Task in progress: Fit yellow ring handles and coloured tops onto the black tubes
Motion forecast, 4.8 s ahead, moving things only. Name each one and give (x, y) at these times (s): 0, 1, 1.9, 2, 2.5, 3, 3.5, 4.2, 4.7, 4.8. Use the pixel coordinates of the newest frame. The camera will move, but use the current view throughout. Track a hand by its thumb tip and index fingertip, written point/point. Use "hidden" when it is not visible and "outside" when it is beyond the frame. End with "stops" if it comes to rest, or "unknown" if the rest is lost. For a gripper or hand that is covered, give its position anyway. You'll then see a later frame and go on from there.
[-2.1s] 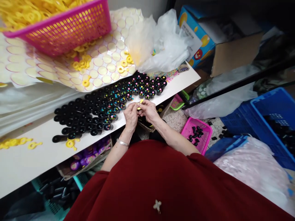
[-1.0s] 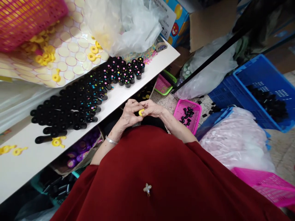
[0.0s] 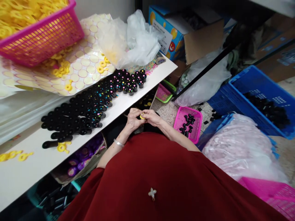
black tube: (139, 117) (142, 121) (140, 118) (139, 118) (145, 121) (147, 123) stops
yellow ring handle: (142, 117) (146, 121) (145, 117) (145, 116) (149, 120) (150, 123) stops
left hand: (143, 118)/(144, 114) (149, 125)/(146, 115) (147, 119)/(143, 110) (148, 119)/(143, 112) (153, 122)/(152, 118) (155, 126)/(154, 120) (154, 124)/(152, 119) (153, 126)/(151, 123) (152, 128)/(150, 121) (151, 128)/(150, 122)
right hand: (140, 115)/(140, 114) (143, 120)/(144, 119) (151, 108)/(142, 114) (152, 108)/(143, 115) (148, 119)/(144, 116) (150, 121)/(147, 118) (149, 124)/(146, 118) (149, 126)/(145, 120) stops

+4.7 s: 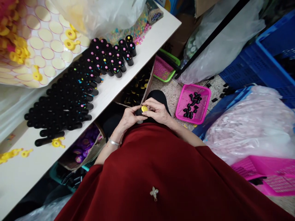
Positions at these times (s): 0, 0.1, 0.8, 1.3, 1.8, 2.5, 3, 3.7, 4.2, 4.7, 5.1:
black tube: (139, 112) (139, 113) (137, 113) (139, 123) (140, 123) (138, 116) (139, 118) (150, 123) (153, 120) (152, 112) (145, 114)
yellow ring handle: (144, 109) (144, 110) (143, 112) (144, 120) (144, 121) (141, 115) (142, 117) (157, 123) (156, 120) (156, 111) (150, 112)
left hand: (147, 116)/(145, 108) (146, 116)/(145, 109) (145, 113)/(143, 108) (151, 131)/(150, 111) (151, 129)/(151, 115) (147, 119)/(143, 110) (143, 121)/(143, 113) (160, 129)/(154, 122) (155, 121)/(153, 121) (157, 112)/(154, 114) (152, 114)/(151, 110)
right hand: (142, 113)/(141, 107) (143, 114)/(140, 108) (145, 109)/(142, 108) (143, 126)/(137, 114) (141, 126)/(139, 116) (140, 119)/(138, 109) (141, 123)/(137, 114) (155, 129)/(153, 113) (156, 128)/(149, 119) (158, 103)/(157, 111) (146, 120)/(143, 108)

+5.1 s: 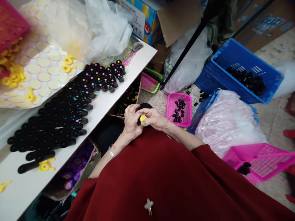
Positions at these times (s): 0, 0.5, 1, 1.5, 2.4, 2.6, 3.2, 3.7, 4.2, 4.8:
black tube: (140, 121) (135, 124) (134, 121) (132, 119) (129, 113) (130, 112) (130, 114) (134, 116) (130, 114) (134, 123)
yellow ring handle: (143, 118) (139, 121) (140, 121) (137, 117) (133, 110) (135, 110) (135, 111) (137, 114) (135, 113) (137, 121)
left hand: (145, 120)/(144, 117) (145, 124)/(142, 117) (143, 121)/(139, 116) (139, 120)/(135, 112) (129, 116)/(131, 110) (133, 115)/(131, 110) (134, 116)/(131, 110) (137, 120)/(135, 114) (132, 118)/(130, 111) (143, 128)/(142, 115)
right hand: (141, 125)/(137, 115) (137, 127)/(134, 121) (141, 120)/(134, 117) (137, 110)/(132, 115) (133, 116)/(131, 108) (134, 113)/(132, 108) (134, 116)/(130, 109) (137, 116)/(135, 113) (137, 111)/(133, 110) (136, 126)/(128, 118)

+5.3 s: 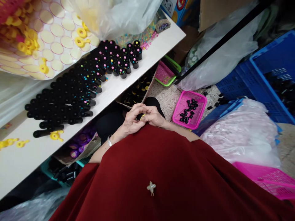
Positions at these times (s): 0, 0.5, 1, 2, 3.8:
black tube: (139, 117) (136, 114) (138, 116) (137, 110) (141, 115)
yellow ring handle: (143, 117) (141, 114) (143, 116) (140, 108) (146, 114)
left hand: (147, 118)/(147, 112) (146, 121)/(144, 109) (147, 121)/(146, 114) (143, 116)/(142, 104) (151, 120)/(148, 109)
right hand: (141, 119)/(137, 113) (142, 114)/(137, 111) (140, 120)/(137, 113) (136, 115)/(134, 104) unknown

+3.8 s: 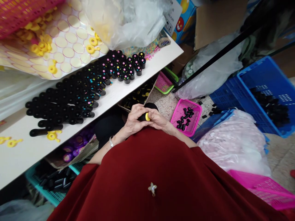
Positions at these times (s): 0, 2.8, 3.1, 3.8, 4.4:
black tube: hidden hidden hidden (125, 81) (121, 89)

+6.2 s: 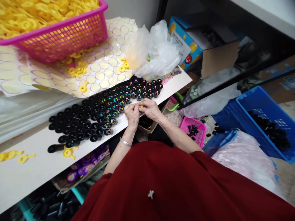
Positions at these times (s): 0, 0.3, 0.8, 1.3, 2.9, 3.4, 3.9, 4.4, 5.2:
black tube: (139, 109) (140, 109) (140, 109) (140, 110) hidden hidden (135, 156) (130, 160) (134, 158)
yellow ring handle: (142, 107) (143, 108) (143, 109) (142, 109) hidden hidden (137, 151) (137, 154) (141, 153)
right hand: (139, 107)/(137, 107) (139, 100)/(139, 105) stops

